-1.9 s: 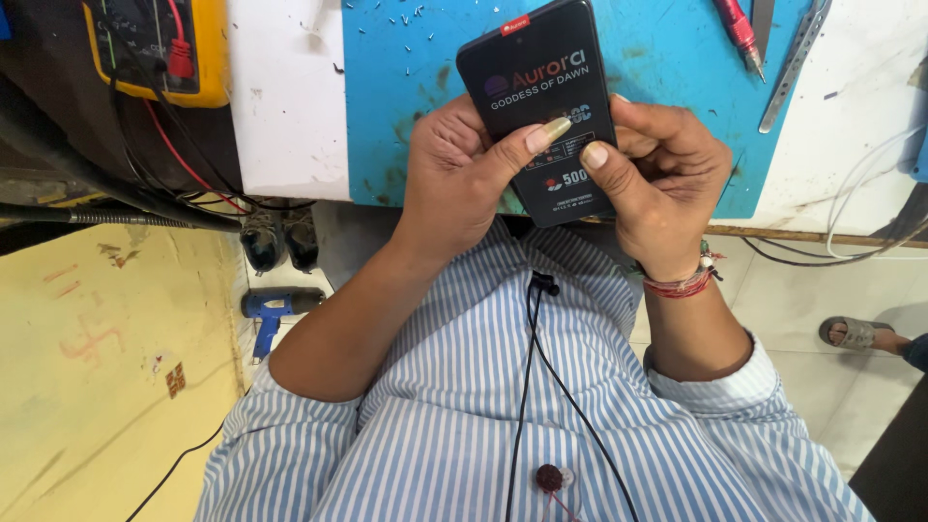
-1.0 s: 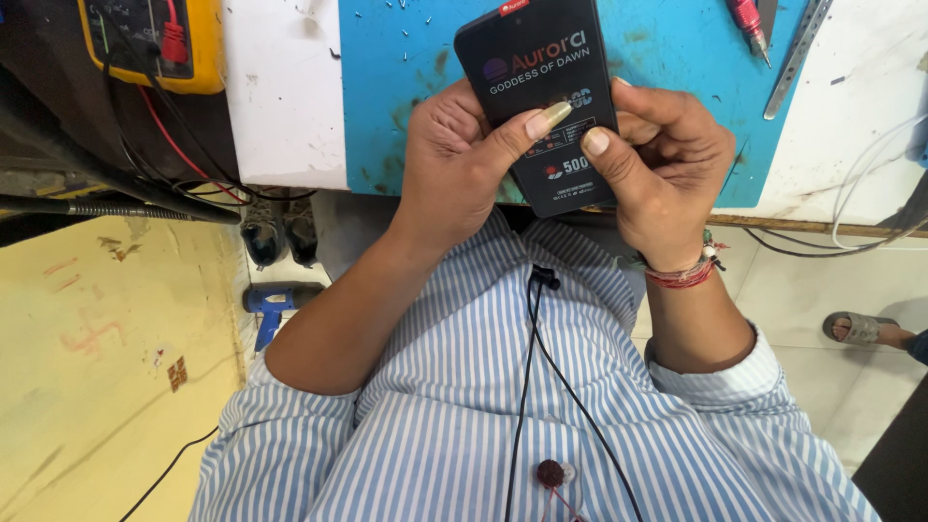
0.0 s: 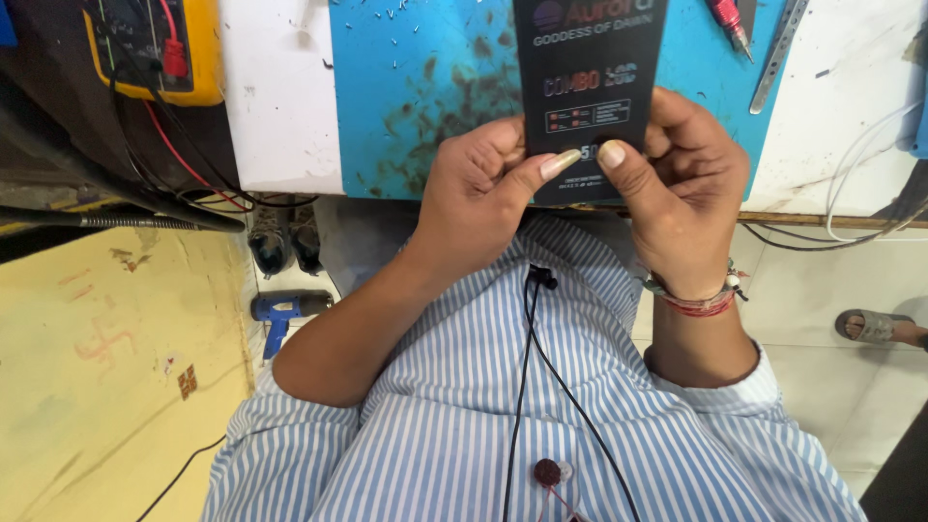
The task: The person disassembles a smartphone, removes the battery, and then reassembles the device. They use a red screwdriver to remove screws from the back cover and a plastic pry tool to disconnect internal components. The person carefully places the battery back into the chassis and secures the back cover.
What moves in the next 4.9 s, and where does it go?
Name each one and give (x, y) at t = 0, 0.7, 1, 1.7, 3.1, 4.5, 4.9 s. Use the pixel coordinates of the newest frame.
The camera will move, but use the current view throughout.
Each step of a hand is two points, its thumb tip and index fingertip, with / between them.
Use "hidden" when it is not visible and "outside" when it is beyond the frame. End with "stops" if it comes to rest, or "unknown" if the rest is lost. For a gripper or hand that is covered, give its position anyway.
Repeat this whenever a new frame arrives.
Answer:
black smartphone: (587, 80) (585, 93) (562, 91) (559, 97) (542, 90) (540, 86) (559, 115)
red screwdriver: (731, 20) (731, 20) (731, 20) (731, 20) (776, 0) (848, 12) (642, 78)
left hand: (560, 157)/(584, 134) (552, 143)/(566, 98) (528, 115)/(547, 100) (620, 164)/(560, 41) (591, 172)/(580, 117) (582, 150)/(581, 53) (575, 179)/(577, 54)
right hand: (611, 153)/(631, 91) (609, 156)/(624, 105) (583, 160)/(587, 113) (568, 189)/(583, 176) outside (815, 27)/(780, 46) (587, 112)/(652, 104)

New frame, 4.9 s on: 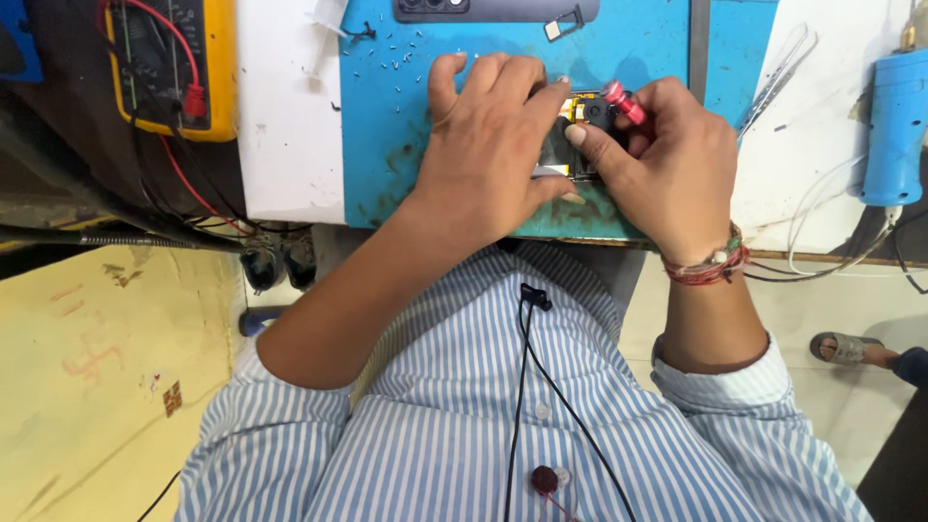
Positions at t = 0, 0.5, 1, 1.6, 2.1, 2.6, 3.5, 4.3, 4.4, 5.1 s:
black smartphone: (554, 138) (542, 134) (544, 143) (532, 122) (532, 122) (532, 122) (535, 119) (537, 121) stops
red screwdriver: (626, 106) (628, 105) (662, 97) (472, 32) (610, 78) (641, 134) (644, 60) (649, 57) (645, 66) (649, 53)
left hand: (569, 195)/(570, 83) (575, 195)/(571, 85) (575, 207)/(559, 90) (432, 146)/(399, 110) (513, 137)/(502, 122) (552, 146)/(550, 125) (594, 166)/(576, 104) (595, 169)/(580, 107) stops
right hand: (579, 136)/(635, 130) (584, 115)/(642, 130) (633, 104)/(649, 103) (469, 44)/(504, 8) (614, 80)/(687, 31) (642, 140)/(716, 112) (655, 64)/(698, 25) (642, 69)/(668, 61) (646, 62)/(667, 49) (640, 58)/(669, 58)

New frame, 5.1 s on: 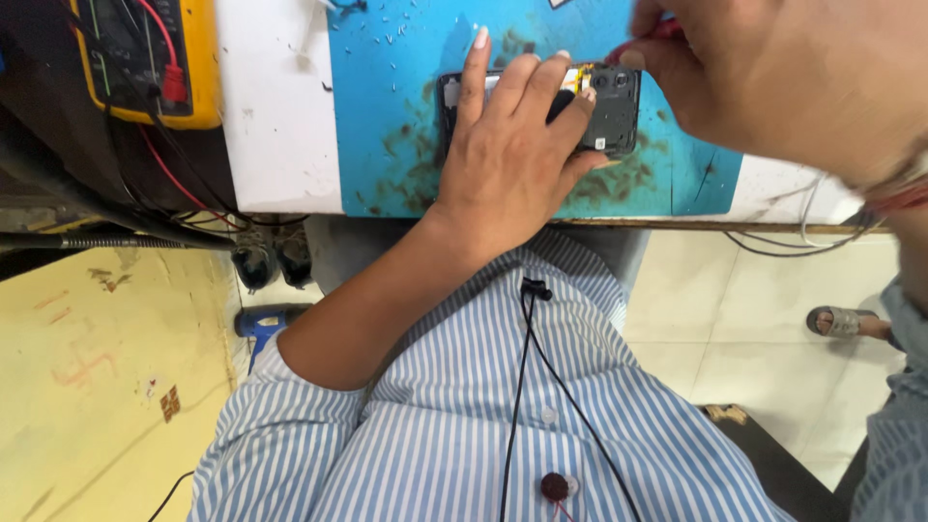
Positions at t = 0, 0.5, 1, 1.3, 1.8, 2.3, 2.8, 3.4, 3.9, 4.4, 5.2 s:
red screwdriver: (661, 32) (634, 50) (466, 11) (436, 58) (620, 75) (655, 131) (653, 97) (648, 96) (627, 105) (646, 91) (491, 31)
left hand: (601, 162)/(590, 93) (597, 166)/(586, 97) (605, 179)/(592, 126) (462, 213)/(445, 206) (507, 138)/(500, 124) (557, 141)/(555, 126) (589, 163)/(562, 126) (583, 161)/(576, 118) (587, 165)/(574, 125) (588, 167)/(574, 128) (592, 168)/(583, 126)
right hand: (651, 37)/(682, 36) (656, 44)/(695, 45) outside (442, 56)/(435, 31) (652, 64)/(684, 23) (674, 135)/(719, 90) (672, 99)/(699, 63) (632, 103)/(679, 95) (618, 110)/(692, 105) (620, 121)/(675, 105) (521, 28)/(522, 27)

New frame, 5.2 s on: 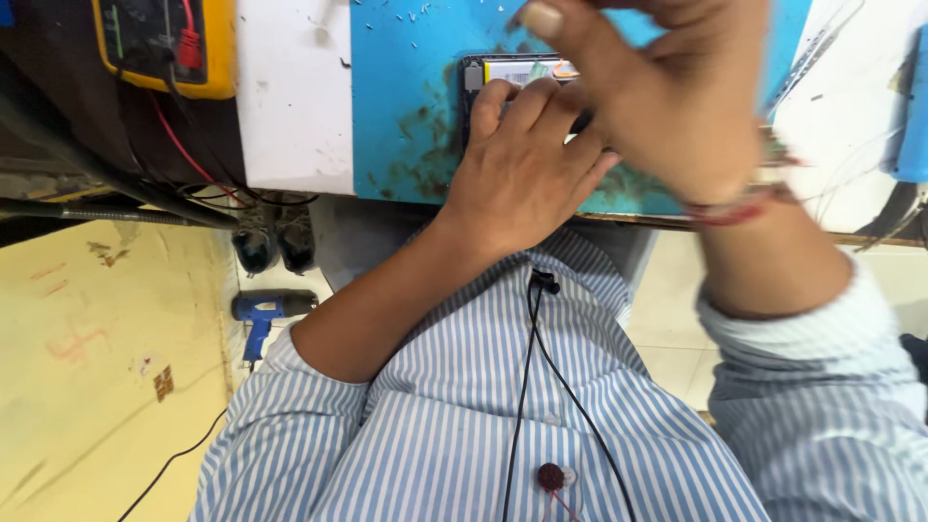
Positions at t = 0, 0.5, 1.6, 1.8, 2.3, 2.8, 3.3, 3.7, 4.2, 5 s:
red screwdriver: (522, 17) (534, 13) (678, 136) (728, 108) (729, 95) (715, 91) (714, 91) (712, 98) (721, 91) hidden
left hand: (607, 164)/(601, 122) (607, 162)/(600, 132) (581, 147)/(579, 128) (599, 148)/(592, 97) (609, 161)/(595, 121) (606, 154)/(597, 119) (604, 157)/(595, 121) (604, 157)/(595, 121) (609, 162)/(598, 120) (502, 117)/(487, 92)
right hand: (552, 15)/(553, 14) outside (665, 145)/(754, 94) (719, 116)/(801, 73) (724, 99)/(784, 67) (717, 95)/(750, 91) (729, 94)/(780, 119) (700, 96)/(744, 105) (701, 102)/(738, 96) outside/(543, 25)

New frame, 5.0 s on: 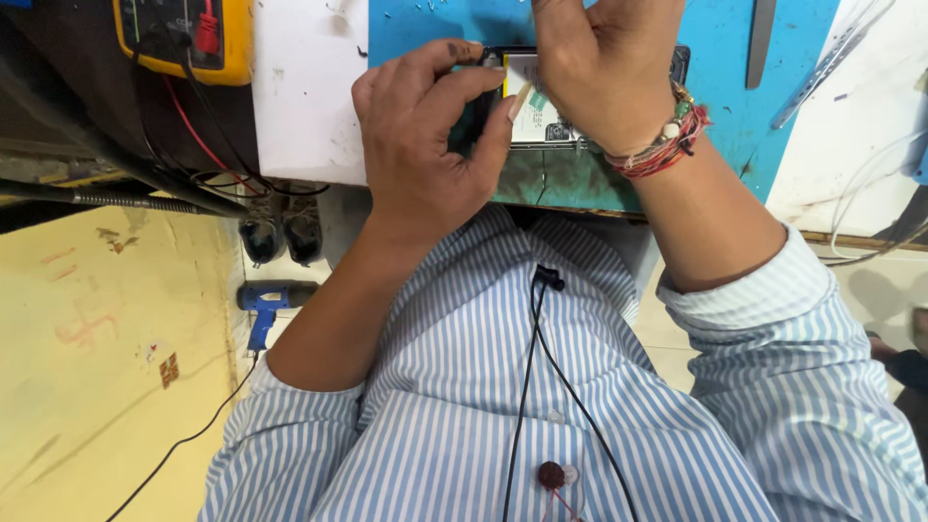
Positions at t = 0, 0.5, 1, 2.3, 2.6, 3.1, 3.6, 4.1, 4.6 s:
red screwdriver: hidden hidden hidden (674, 22) (662, 49) (670, 49) (715, 121) (693, 129) (682, 130)
left hand: (512, 108)/(497, 81) (501, 90)/(479, 57) (563, 14)/(541, 9) (556, 75)/(535, 24) (542, 62)/(542, 43) (554, 81)/(546, 64) (580, 153)/(584, 8) (582, 149)/(582, 9) (613, 142)/outside
right hand: outside/(558, 11) outside outside (660, 32)/(725, 9) (661, 54)/(727, 19) (656, 57)/(736, 15) (720, 123)/(784, 66) (683, 129)/(718, 93) (682, 141)/(737, 134)

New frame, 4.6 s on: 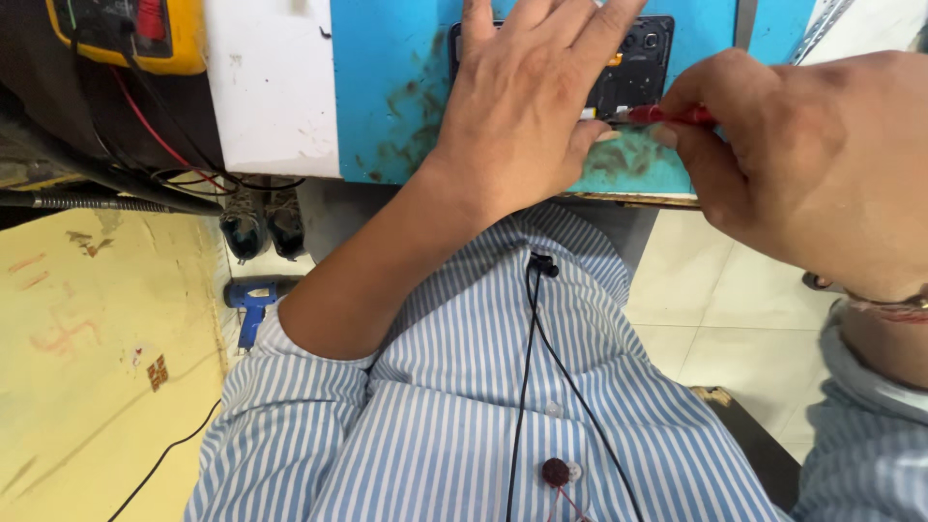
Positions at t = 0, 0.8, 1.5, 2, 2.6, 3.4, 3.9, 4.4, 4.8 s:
red screwdriver: (671, 115) (641, 118) (646, 119) (567, 10) (622, 40) (695, 79) (724, 107) (712, 114) (710, 115)
left hand: (602, 129)/outside (594, 131)/outside (598, 137)/outside (379, 68)/(342, 1) (404, 60)/(361, 8) (577, 93)/(581, 67) (590, 148)/(579, 109) stops
right hand: (671, 126)/(727, 117) (652, 129)/(705, 121) (639, 117)/(717, 122) (564, 22)/outside outside (700, 89)/(768, 39) (741, 108)/(778, 72) (732, 110)/(752, 85) (729, 116)/(746, 91)

